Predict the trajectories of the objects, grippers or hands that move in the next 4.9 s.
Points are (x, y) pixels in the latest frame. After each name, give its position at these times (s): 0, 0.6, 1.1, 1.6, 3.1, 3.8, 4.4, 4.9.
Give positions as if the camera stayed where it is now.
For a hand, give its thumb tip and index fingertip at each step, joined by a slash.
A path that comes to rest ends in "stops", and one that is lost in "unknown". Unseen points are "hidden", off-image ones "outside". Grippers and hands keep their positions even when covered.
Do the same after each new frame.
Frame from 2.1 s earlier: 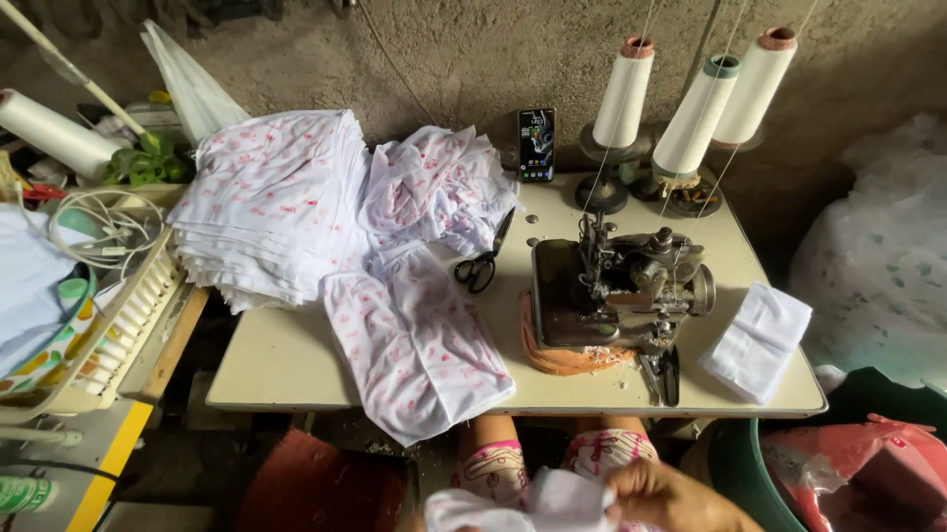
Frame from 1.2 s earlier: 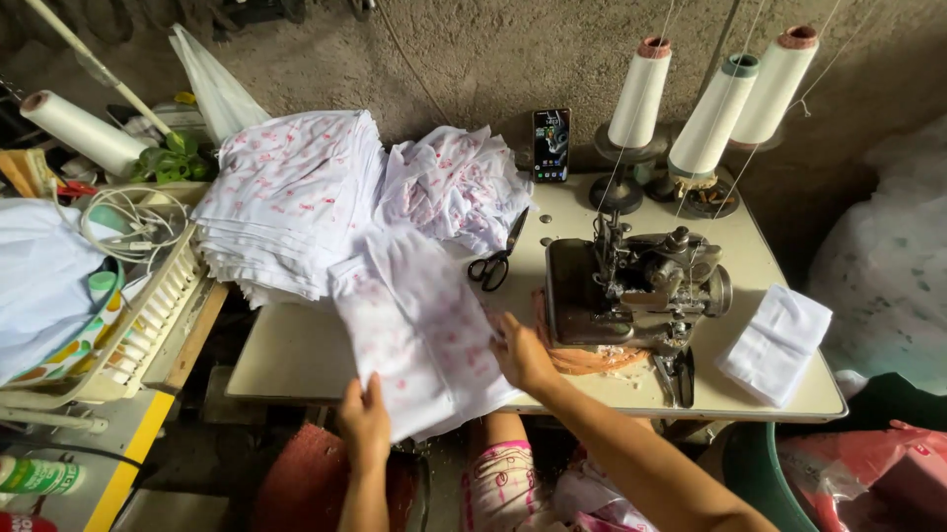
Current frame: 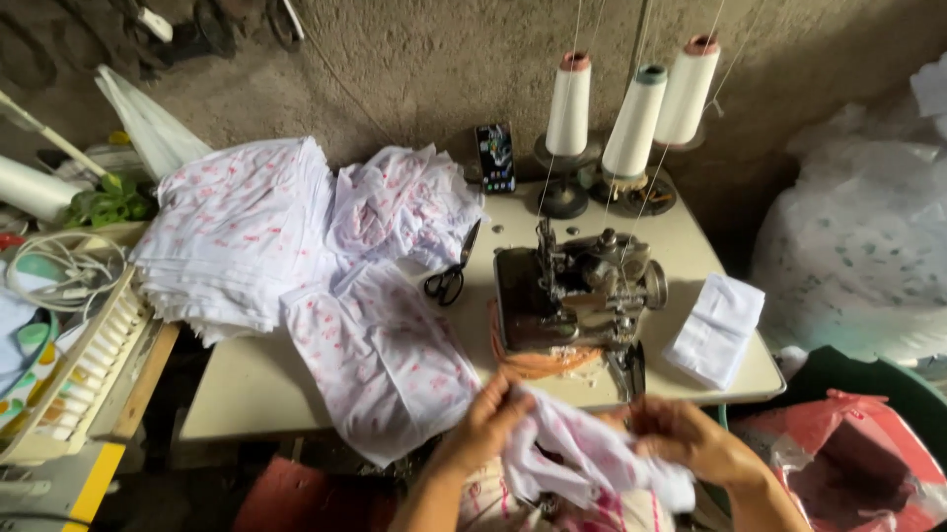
white baby pants with pink print: (589, 451) (556, 437) (572, 473) (538, 446) (509, 394) (505, 378) (546, 411) (565, 410)
left hand: (530, 399)/(526, 401) (481, 386)/(436, 341) (527, 392)/(546, 369) (497, 403)/(484, 399) (524, 335)/(524, 318) (495, 319)/(494, 313) (551, 323)/(545, 319) (549, 343)/(556, 314)
right hand: (636, 447)/(623, 435) (616, 419)/(580, 344) (602, 490)/(564, 343) (616, 398)/(615, 382) (539, 415)/(546, 405) (556, 409)/(559, 401) (555, 461)/(559, 463) (578, 468)/(585, 456)

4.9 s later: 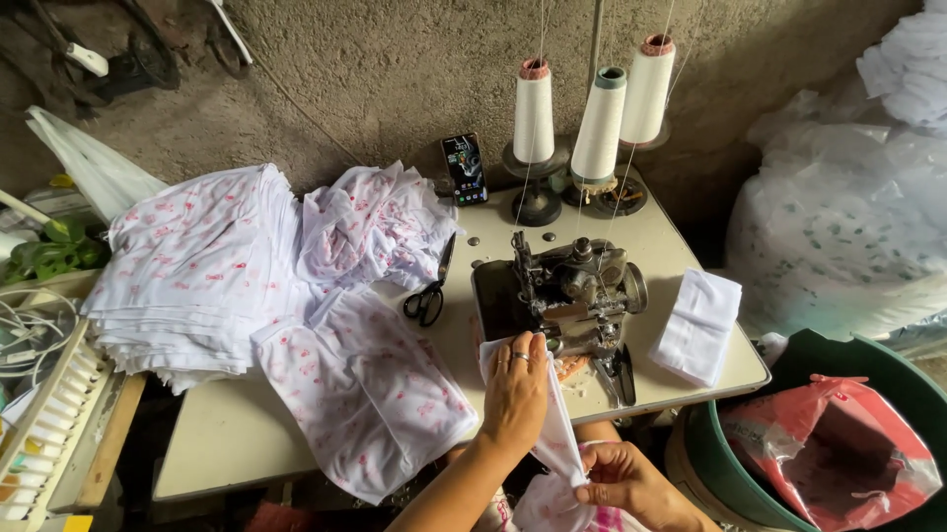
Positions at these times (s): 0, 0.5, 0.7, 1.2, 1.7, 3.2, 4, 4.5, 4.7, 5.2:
white baby pants with pink print: (555, 440) (547, 437) (543, 431) (534, 407) (533, 398) (508, 365) (511, 370) (509, 378) (518, 393) (520, 382)
left hand: (533, 364)/(538, 333) (545, 356)/(545, 328) (547, 359)/(542, 338) (545, 364)/(539, 346) (541, 358)/(536, 345) (529, 433)/(517, 427) (564, 459)/(538, 438) (511, 467)/(510, 444) (514, 474)/(510, 477) (591, 493)/(588, 483)
right hand: (574, 495)/(581, 482) (563, 472)/(566, 480) (559, 456)/(558, 467) (550, 423)/(554, 445) (550, 382)/(554, 403) (587, 467)/(607, 472) (555, 463)/(542, 452) (555, 460)/(561, 465) (586, 478)/(587, 459) (610, 483)/(608, 439)

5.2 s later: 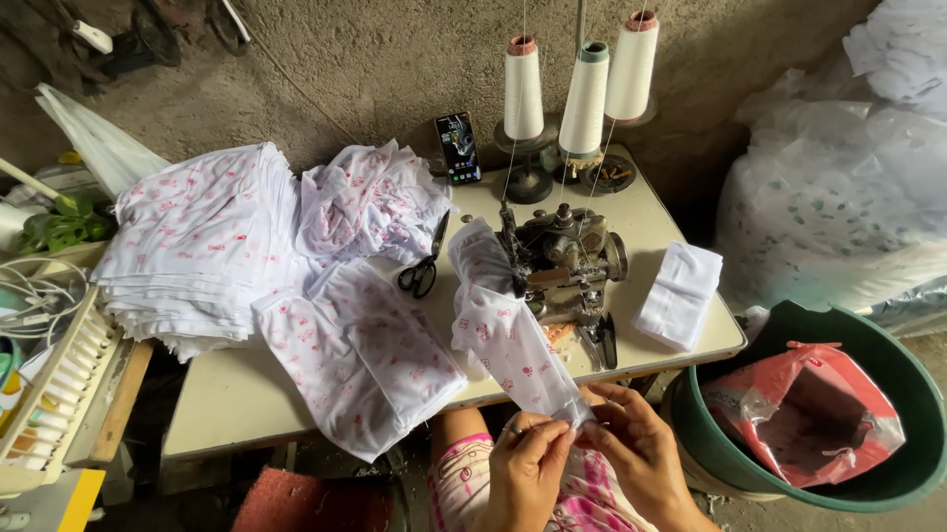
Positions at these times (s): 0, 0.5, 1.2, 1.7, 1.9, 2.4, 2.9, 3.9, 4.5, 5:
white baby pants with pink print: (503, 328) (505, 332) (509, 332) (505, 328) (504, 328) (502, 329) (503, 328) (504, 334) (503, 334) (516, 348)
left hand: (569, 432)/(567, 423) (569, 435)/(564, 431) (569, 443)/(561, 441) (581, 443)/(561, 422) (579, 431)/(558, 423) (571, 427)/(560, 414) (549, 426)/(547, 423) (572, 441)/(565, 434) (574, 448)/(573, 438) (493, 370)/(553, 366)
right hand: (589, 428)/(589, 389) (597, 422)/(605, 414) (605, 424)/(602, 422) (588, 411)/(586, 405) (594, 405)/(595, 404) (587, 409)/(590, 390) (641, 372)/(648, 355) (582, 446)/(576, 442) (587, 451)/(575, 437) (612, 415)/(612, 416)

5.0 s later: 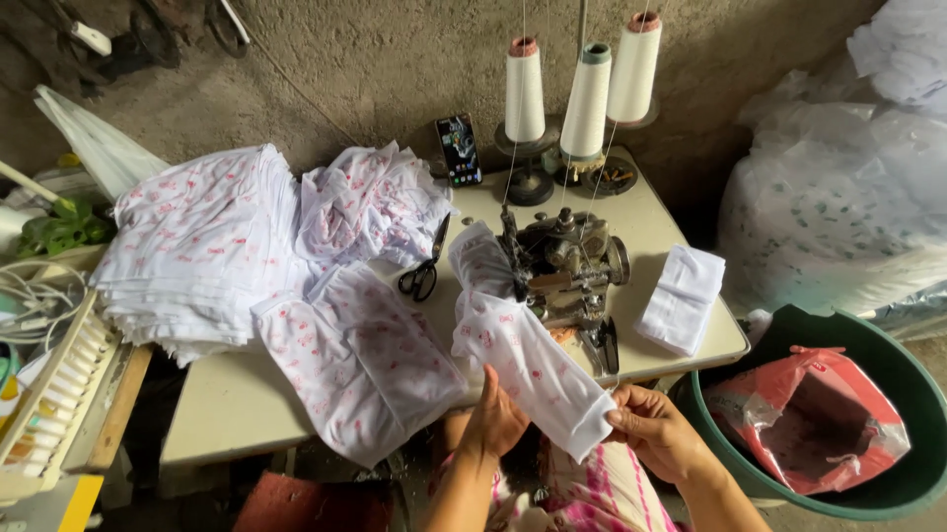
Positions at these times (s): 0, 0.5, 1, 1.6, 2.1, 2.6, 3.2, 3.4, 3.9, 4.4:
white baby pants with pink print: (515, 347) (502, 339) (492, 325) (485, 306) (480, 291) (496, 310) (484, 281) (476, 271) (443, 340) (563, 404)
left hand: (492, 369)/(552, 365) (458, 323)/(458, 307) (535, 338)/(522, 312) (530, 334)/(526, 316) (533, 336)/(529, 317) (472, 279)/(484, 249) (454, 228)/(455, 230) (449, 212)/(443, 212) (407, 299)/(397, 287) (565, 436)/(562, 434)
right hand: (611, 414)/(611, 415) (570, 442)/(571, 431) (587, 456)/(592, 460) (542, 426)/(543, 427) (534, 388)/(530, 389) (532, 360)/(532, 356) (525, 337)/(521, 313) (522, 340)/(521, 318) (536, 339)/(543, 336) (568, 319)/(575, 326)

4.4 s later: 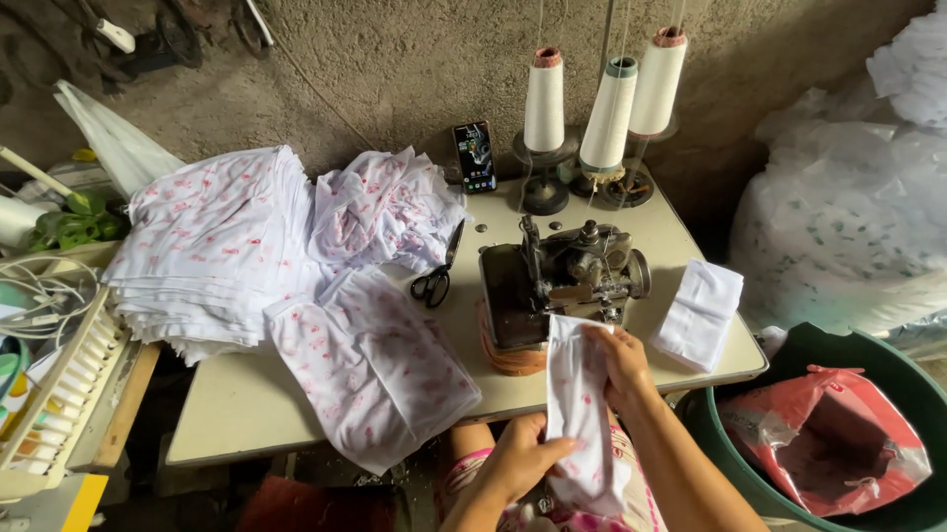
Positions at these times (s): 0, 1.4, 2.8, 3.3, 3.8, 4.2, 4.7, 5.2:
white baby pants with pink print: (582, 411) (495, 512) (278, 333) (389, 507) stops
white baby pants with pink print: hidden hidden hidden (358, 209) (325, 130) (438, 336) (565, 457) (566, 461)
left hand: (582, 442)/(578, 441) (449, 531)/(441, 531) (367, 332)/(361, 327) (355, 212)/(355, 209) (282, 81)/(288, 73) (348, 233)/(343, 205) (598, 472)/(536, 369) (537, 399)/(554, 386)

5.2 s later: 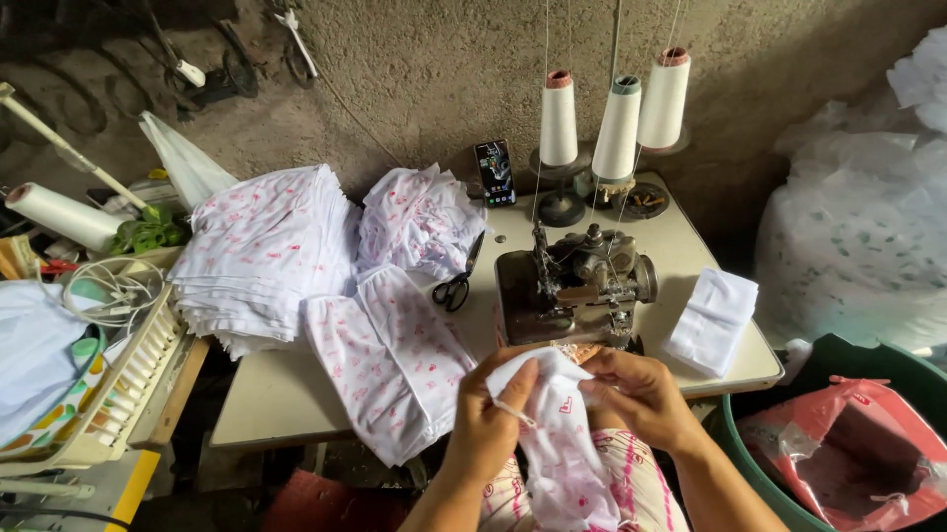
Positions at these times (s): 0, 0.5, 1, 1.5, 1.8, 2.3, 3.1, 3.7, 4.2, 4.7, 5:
white baby pants with pink print: (559, 432) (566, 405) (578, 427) (535, 412) (540, 410) (511, 428) (487, 411) (536, 388) (557, 419) (565, 408) (555, 407)
left hand: (532, 371)/(549, 362) (469, 373)/(457, 390) (588, 360)/(614, 325) (562, 333)/(542, 327) (557, 337)/(550, 330) (546, 347)/(545, 334) (462, 339)/(459, 333) (529, 298)/(527, 296) (548, 357)/(548, 314) (552, 337)/(560, 309) (559, 333)/(559, 315)
right hand: (584, 389)/(575, 384) (633, 383)/(622, 356) (591, 331)/(580, 329) (546, 395)/(564, 366) (557, 347)/(561, 338) (537, 429)/(543, 416) (543, 433)/(539, 422) (568, 437)/(572, 434) (571, 466)/(576, 457) (586, 444)/(584, 435) (571, 433)/(569, 434)

